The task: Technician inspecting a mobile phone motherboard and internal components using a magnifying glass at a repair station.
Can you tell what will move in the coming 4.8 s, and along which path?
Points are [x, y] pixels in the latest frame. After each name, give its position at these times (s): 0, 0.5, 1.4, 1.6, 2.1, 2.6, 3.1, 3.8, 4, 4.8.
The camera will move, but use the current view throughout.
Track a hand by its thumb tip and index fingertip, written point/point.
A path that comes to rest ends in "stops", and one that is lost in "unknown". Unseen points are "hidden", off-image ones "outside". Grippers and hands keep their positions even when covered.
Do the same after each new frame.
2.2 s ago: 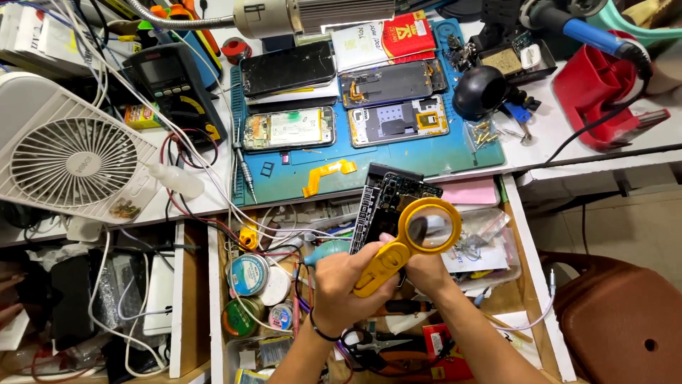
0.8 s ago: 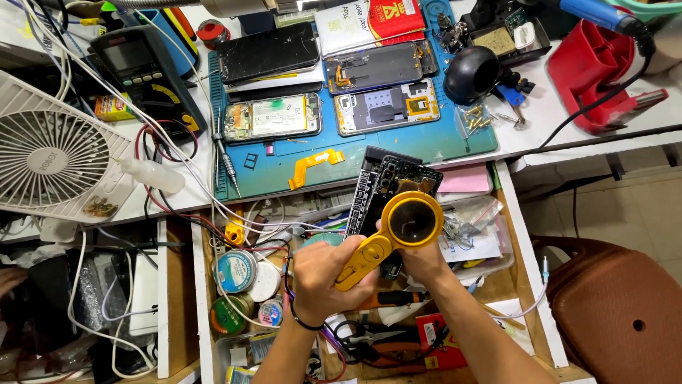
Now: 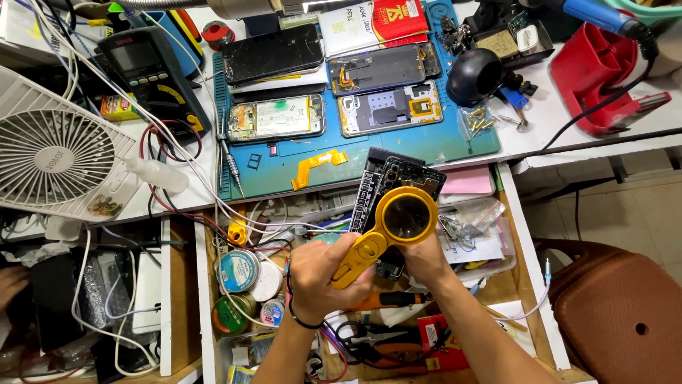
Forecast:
yellow magnifying glass: [387, 233] [386, 232] [391, 235] [390, 234] [390, 235] [273, 206] [363, 296] [367, 321] stops
opened phone with exposed motherboard: [401, 205] [403, 205] [404, 205] [403, 205] [405, 206] [461, 190] [496, 182] [397, 236] [392, 241] [456, 237]
black tester board with white markings: [367, 193] [369, 193] [368, 194] [367, 194] [370, 193] [436, 170] [496, 159] [369, 230] [366, 229] [322, 197]
left hand: [370, 261]/[358, 237] [369, 262]/[357, 237] [373, 264]/[361, 239] [372, 263]/[360, 239] [373, 263]/[359, 238] [288, 263]/[296, 228] [358, 328]/[337, 315] [344, 208]/[348, 190] [360, 214]/[358, 191] [310, 183]/[309, 165]
right hand: [381, 218]/[389, 220] [381, 216]/[389, 215] [382, 211]/[390, 204] [382, 209]/[390, 201] [385, 207]/[393, 196] [448, 190]/[464, 174] [481, 176]/[502, 163] [363, 250]/[373, 232] [362, 255]/[371, 238] [455, 245]/[423, 250]

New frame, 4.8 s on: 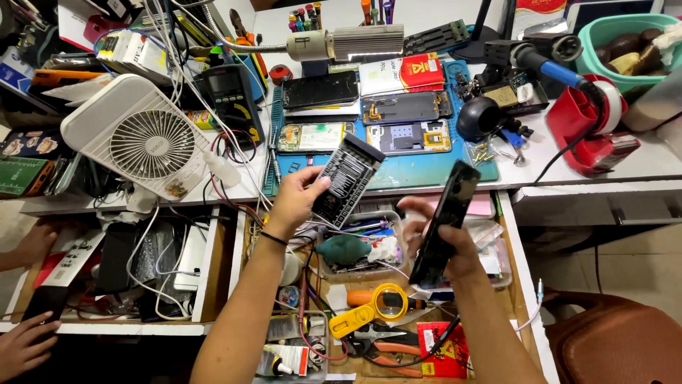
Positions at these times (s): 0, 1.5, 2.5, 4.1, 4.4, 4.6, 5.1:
opened phone with exposed motherboard: [444, 224] [406, 213] [438, 210] [431, 206] [439, 203] [456, 197] [455, 196]
black tester board with white markings: [345, 180] [382, 182] stops
left hand: [337, 181]/[338, 169] [377, 224]/[385, 220] [244, 282]/[249, 302] unknown
right hand: [443, 230]/[419, 233] [416, 220]/[382, 205] [481, 204]/[424, 192] [443, 209]/[418, 188] [434, 211]/[417, 183] [449, 208]/[439, 181] [447, 206]/[439, 178]

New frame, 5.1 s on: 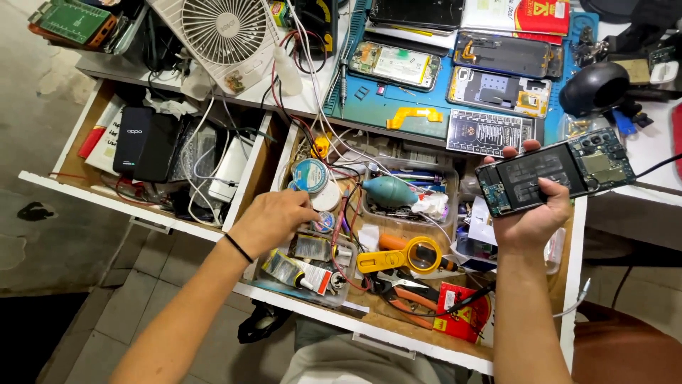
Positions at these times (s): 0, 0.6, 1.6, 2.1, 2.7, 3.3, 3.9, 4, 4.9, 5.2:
opened phone with exposed motherboard: [554, 173] [549, 175] [480, 180] [468, 179] [424, 162] [433, 157] [500, 138] [503, 138] [524, 139] [538, 139]
off-white charging cable: [298, 205] [249, 204] [290, 217] stops
left hand: [291, 220]/[314, 220] [244, 208]/[256, 218] [423, 196]/[438, 199] [442, 209]/[441, 191] [385, 153]/[388, 156] [401, 144]/[404, 144] [340, 150]/[352, 147] [330, 156]/[345, 145] [307, 114]/[322, 110] [357, 170]/[371, 168]
right hand: [542, 182]/[540, 149] [537, 183]/[538, 151] [471, 187]/[453, 153] [466, 184]/[445, 152] [456, 193]/[446, 170] [448, 187]/[444, 171] [490, 177]/[498, 156] [492, 175]/[504, 155] [520, 172]/[518, 159] [533, 174]/[526, 167]

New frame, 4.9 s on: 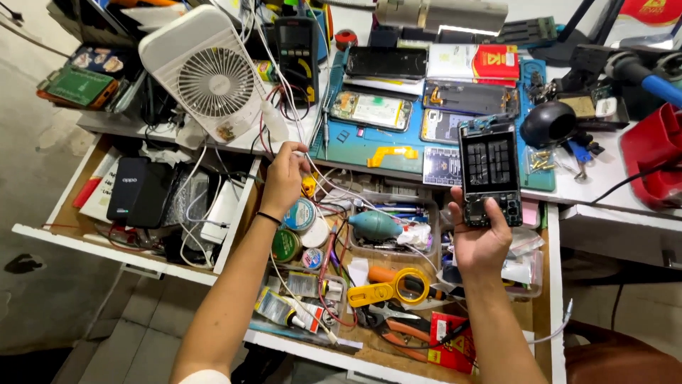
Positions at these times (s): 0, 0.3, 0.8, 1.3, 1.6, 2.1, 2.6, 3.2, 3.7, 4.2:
yellow magnifying glass: [392, 289] [392, 289] [392, 289] [392, 289] [400, 287] [385, 261] [413, 325] stops
opened phone with exposed motherboard: [490, 172] [502, 171] [507, 171] [519, 170] [521, 168] [521, 171] [515, 171] [503, 176] [510, 177] [457, 183]
teal rubber air blower: [375, 225] [375, 225] [387, 210] [449, 345] [452, 362] stops
small purple brush: [338, 265] [338, 265] [338, 265] [338, 265] [338, 265] [338, 265] [338, 265] [338, 265] [381, 255] [406, 201]
left hand: [293, 159]/[307, 154] [343, 207]/[355, 205] [381, 228]/[389, 201] [437, 358]/[455, 329] [398, 288]/[406, 284] [360, 267]/[389, 248] [381, 305]/[384, 303] [362, 298]/[358, 305] [380, 265]/[388, 264] [423, 198]/[416, 180]
right hand: [490, 201]/[487, 189] [502, 203]/[496, 197] [507, 205]/[499, 193] [517, 205]/[509, 197] [519, 204]/[511, 194] [521, 204]/[511, 197] [514, 204]/[505, 197] [503, 208]/[496, 196] [508, 209]/[501, 194] [464, 217]/[453, 199]

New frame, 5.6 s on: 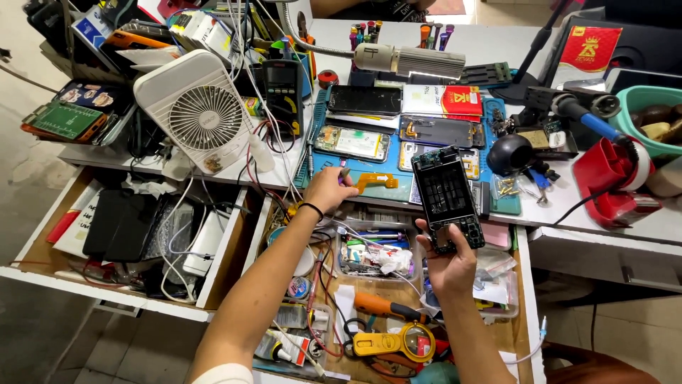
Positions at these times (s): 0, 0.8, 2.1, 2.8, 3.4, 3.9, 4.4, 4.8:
opened phone with exposed motherboard: [449, 199] [448, 199] [453, 209] [426, 208] [423, 209] [428, 209] stops
small purple brush: [343, 177] [308, 159] [402, 250] [390, 222] [393, 223] stops
translucent squeeze bottle: [261, 154] [261, 154] [261, 154] [261, 154] [261, 154] [257, 152] [347, 211] [351, 205]
orange flex ribbon cable: [374, 179] [345, 172] [348, 178] stops
left hand: [359, 194]/[350, 188] [326, 177]/[325, 170] [416, 245]/[416, 235] [390, 220]/[396, 215] [314, 189]/[296, 177] [269, 155]/[251, 142] [353, 225]/[348, 209] [354, 217]/[350, 204]
right hand: [449, 231]/[449, 216] [450, 230]/[448, 216] [454, 235]/[419, 232] [430, 232]/[421, 232] [428, 231]/[418, 231] [431, 232]/[420, 225] [433, 233]/[422, 230] [432, 233]/[421, 232]

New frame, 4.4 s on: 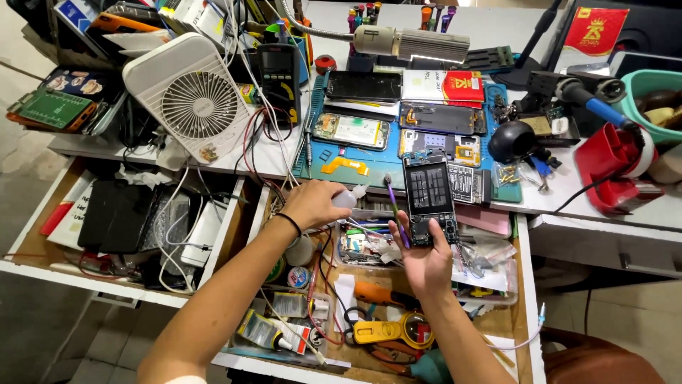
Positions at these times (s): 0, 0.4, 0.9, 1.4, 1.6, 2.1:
translucent squeeze bottle: [344, 199] [349, 193] [348, 188] [347, 187] [347, 188] [286, 151]
left hand: [350, 213]/[346, 197] [352, 206]/[348, 192] [351, 202]/[346, 187] [348, 199]/[342, 185] [348, 200]/[342, 186] [298, 160]/[285, 145]

